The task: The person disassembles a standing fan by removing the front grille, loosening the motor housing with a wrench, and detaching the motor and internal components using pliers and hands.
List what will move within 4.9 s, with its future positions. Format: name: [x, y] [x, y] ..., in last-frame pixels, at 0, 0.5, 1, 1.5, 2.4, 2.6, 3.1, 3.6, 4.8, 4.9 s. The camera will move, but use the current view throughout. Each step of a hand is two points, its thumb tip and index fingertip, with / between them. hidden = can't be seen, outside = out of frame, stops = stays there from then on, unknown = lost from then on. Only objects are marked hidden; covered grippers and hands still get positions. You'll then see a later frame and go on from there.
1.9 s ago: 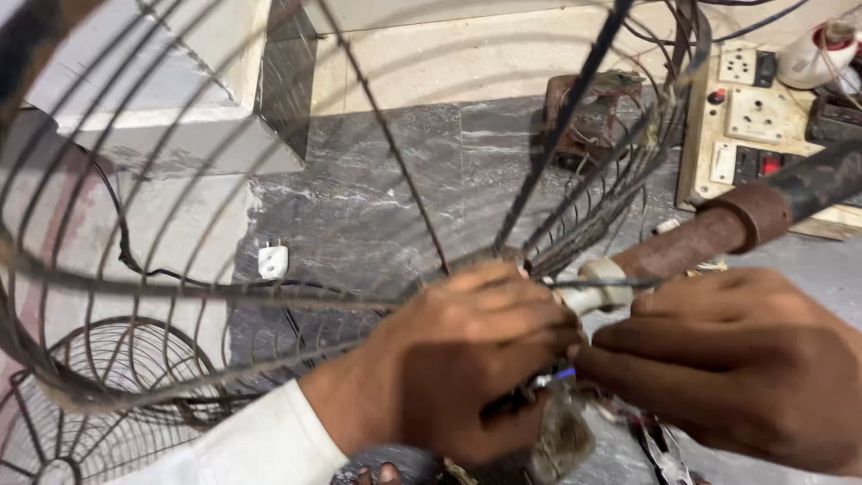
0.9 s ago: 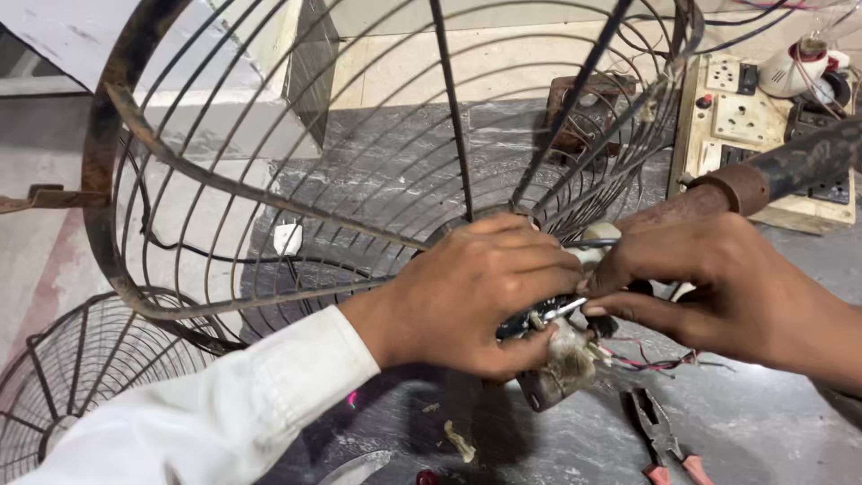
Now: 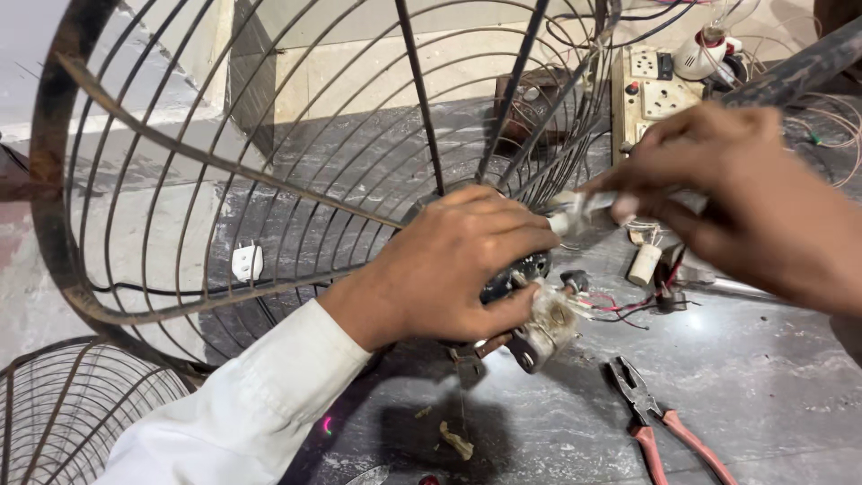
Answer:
small silver wrench: [576, 206] [581, 221] [588, 256] [589, 231] [578, 226] [580, 228] [577, 227] [573, 202] [567, 257] [570, 252]
left hand: [538, 286]/[553, 234] [536, 295]/[537, 239] [544, 309]/[554, 253] [534, 290]/[546, 246] [533, 290]/[546, 243] [531, 288]/[546, 243] [529, 280]/[535, 242] [535, 278]/[532, 231] [564, 278]/[549, 260] [560, 263]/[550, 258]
right hand: [618, 216]/[588, 194] [594, 218]/[584, 204] [602, 262]/[605, 246] [604, 241]/[601, 229] [593, 226]/[591, 214] [599, 222]/[601, 210] [588, 222]/[589, 209] [582, 230]/[556, 234] [596, 257]/[587, 243] [596, 252]/[580, 236]

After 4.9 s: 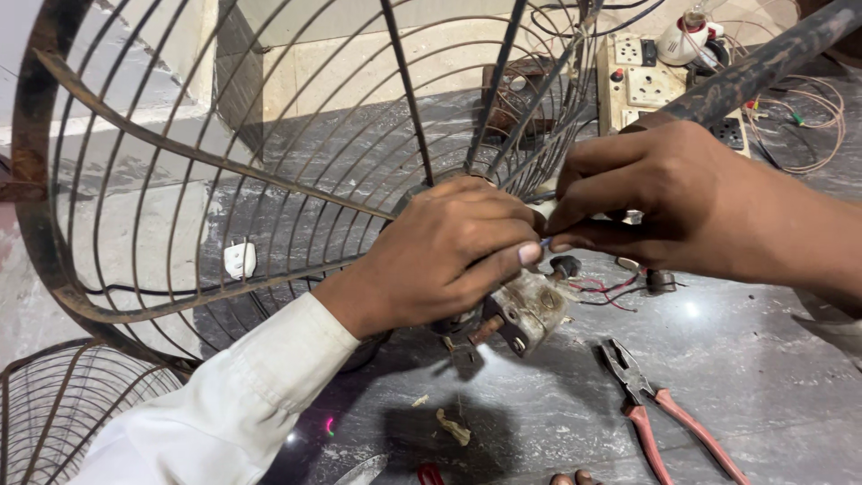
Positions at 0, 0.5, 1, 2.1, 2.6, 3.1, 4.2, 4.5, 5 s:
standing fan with wire grille and motor: [448, 205] [448, 201] [440, 193] [423, 189] [433, 181] [455, 238] [436, 270] [437, 277] [452, 283]
small silver wrench: [547, 242] [521, 232] [551, 178] [530, 197] [619, 20] hidden [520, 296] [448, 275] [487, 285]
left hand: [536, 252]/[528, 250] [518, 225]/[544, 225] [513, 216]/[521, 225] [502, 197]/[516, 205] [426, 180]/[455, 113] [515, 277]/[565, 281] [412, 477]/[406, 460] outside/[431, 473] [458, 320]/[455, 292]
right hand: [572, 242]/[556, 227] [543, 238]/[517, 210] [550, 187]/[559, 158] [554, 187]/[544, 185] [630, 61]/[608, 97] outside/[494, 12] [547, 286]/[551, 295] [476, 269]/[472, 274] [484, 289]/[490, 287]

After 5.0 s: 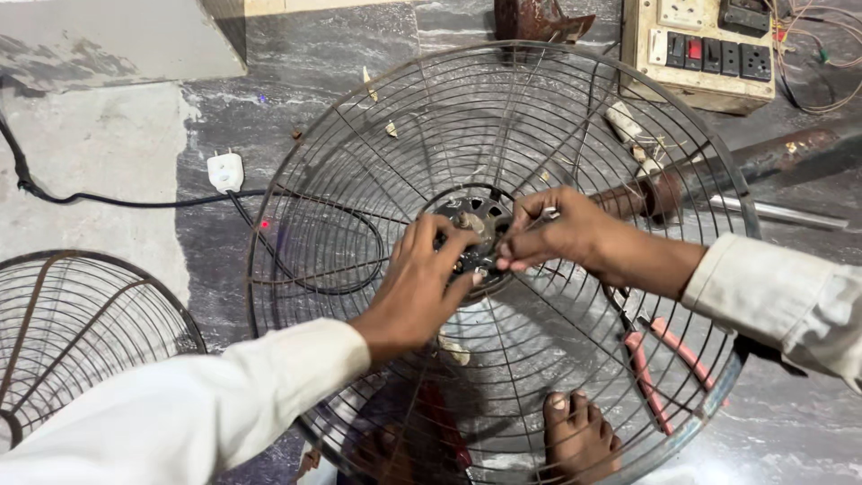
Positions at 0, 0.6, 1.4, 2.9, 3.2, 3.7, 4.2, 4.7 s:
small silver wrench: [512, 242] [523, 241] [511, 265] [514, 271] [511, 265] [506, 260] [494, 249] [464, 234]
left hand: [477, 282]/[474, 249] [475, 277]/[487, 264] [485, 279]/[483, 271] [484, 278]/[490, 264] [483, 277]/[488, 261] [480, 274]/[481, 258] [479, 275]/[473, 258] [479, 276]/[469, 237]
right hand: [508, 248]/[514, 246] [517, 257]/[518, 254] [531, 275]/[511, 265] [576, 282]/[513, 259] [573, 264]/[509, 258] [561, 257]/[513, 253] [513, 237]/[490, 232] [489, 247]/[471, 250]

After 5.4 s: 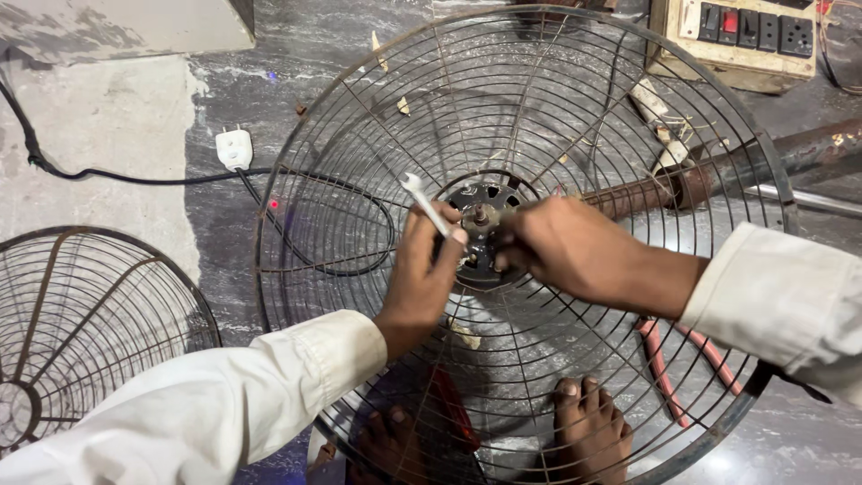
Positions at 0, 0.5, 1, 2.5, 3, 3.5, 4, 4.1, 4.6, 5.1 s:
small silver wrench: [428, 206] [422, 206] [423, 205] [417, 199] [418, 201] [413, 196] [424, 199] stops
left hand: [465, 231]/[463, 227] [449, 228]/[451, 223] [449, 226]/[452, 224] [445, 223]/[447, 220] [446, 224]/[448, 221] [443, 220]/[444, 219] [449, 225]/[449, 224] stops
right hand: [508, 253]/[513, 258] [508, 261]/[503, 257] [487, 265]/[474, 263] [497, 270]/[482, 246] [493, 273]/[488, 262] [496, 265]/[480, 238] [489, 263]/[493, 249] [485, 267]/[478, 259] [474, 261]/[503, 245] [494, 252]/[493, 249]

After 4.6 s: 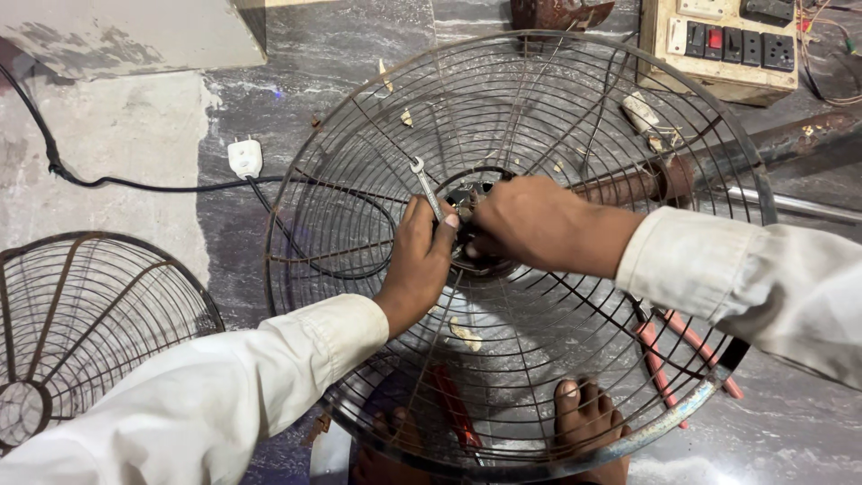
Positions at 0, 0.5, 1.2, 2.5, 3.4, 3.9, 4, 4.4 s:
standing fan with wire grille and motor: [485, 221] [483, 220] [484, 214] [485, 217] [494, 219] [496, 221] [504, 219] [494, 205]
small silver wrench: [427, 189] [429, 189] [432, 189] [431, 190] [473, 218] [502, 214] [503, 215] [449, 186]
left hand: [450, 217]/[450, 215] [452, 217]/[451, 217] [451, 216]/[451, 213] [452, 215]/[451, 215] [484, 242]/[480, 231] [498, 239]/[488, 225] [500, 235]/[491, 221] [462, 193]/[456, 193]
right hand: [477, 250]/[505, 234] [496, 241]/[495, 239] [485, 264]/[494, 232] [483, 258]/[488, 240] [560, 429]/[568, 400] [534, 332]/[535, 316] [512, 293]/[511, 287] [529, 263]/[518, 278]

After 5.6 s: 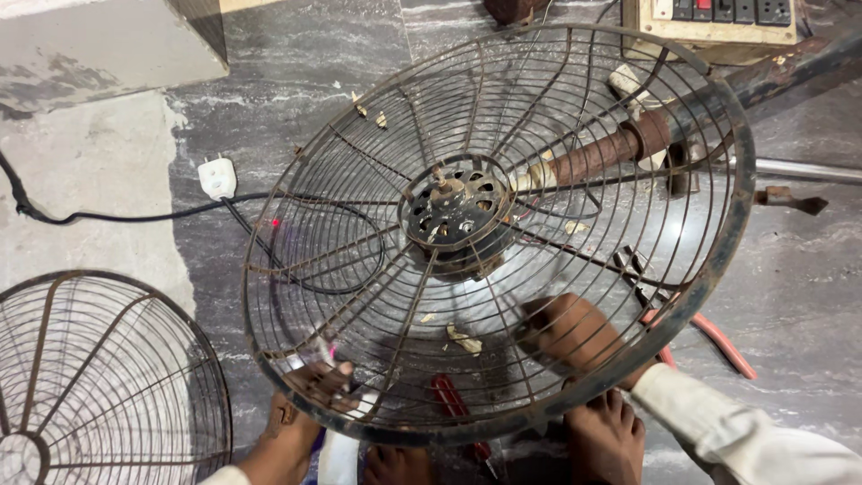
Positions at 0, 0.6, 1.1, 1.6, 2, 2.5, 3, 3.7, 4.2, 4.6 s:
standing fan with wire grille and motor: [458, 212] [458, 212] [458, 212] [444, 213] [533, 235] [436, 158] [408, 130] [410, 116] [431, 149] [438, 165]
small silver wrench: [331, 356] [361, 332] outside stops
long thin bolt: [523, 334] [558, 339] hidden hidden hidden outside stops
left hand: [341, 374]/[339, 384] [365, 345]/[335, 331] [293, 374]/[225, 304] [288, 365]/[276, 336] [175, 424]/[162, 430] outside [4, 124]/outside [146, 53]/[99, 92] [215, 115]/[154, 146] [177, 200]/[207, 214]
right hand: [543, 359]/[546, 341] [569, 405]/[585, 382] [567, 414]/[570, 385] [566, 412]/[575, 382] [582, 399]/[594, 382] [530, 308]/[547, 275] unknown

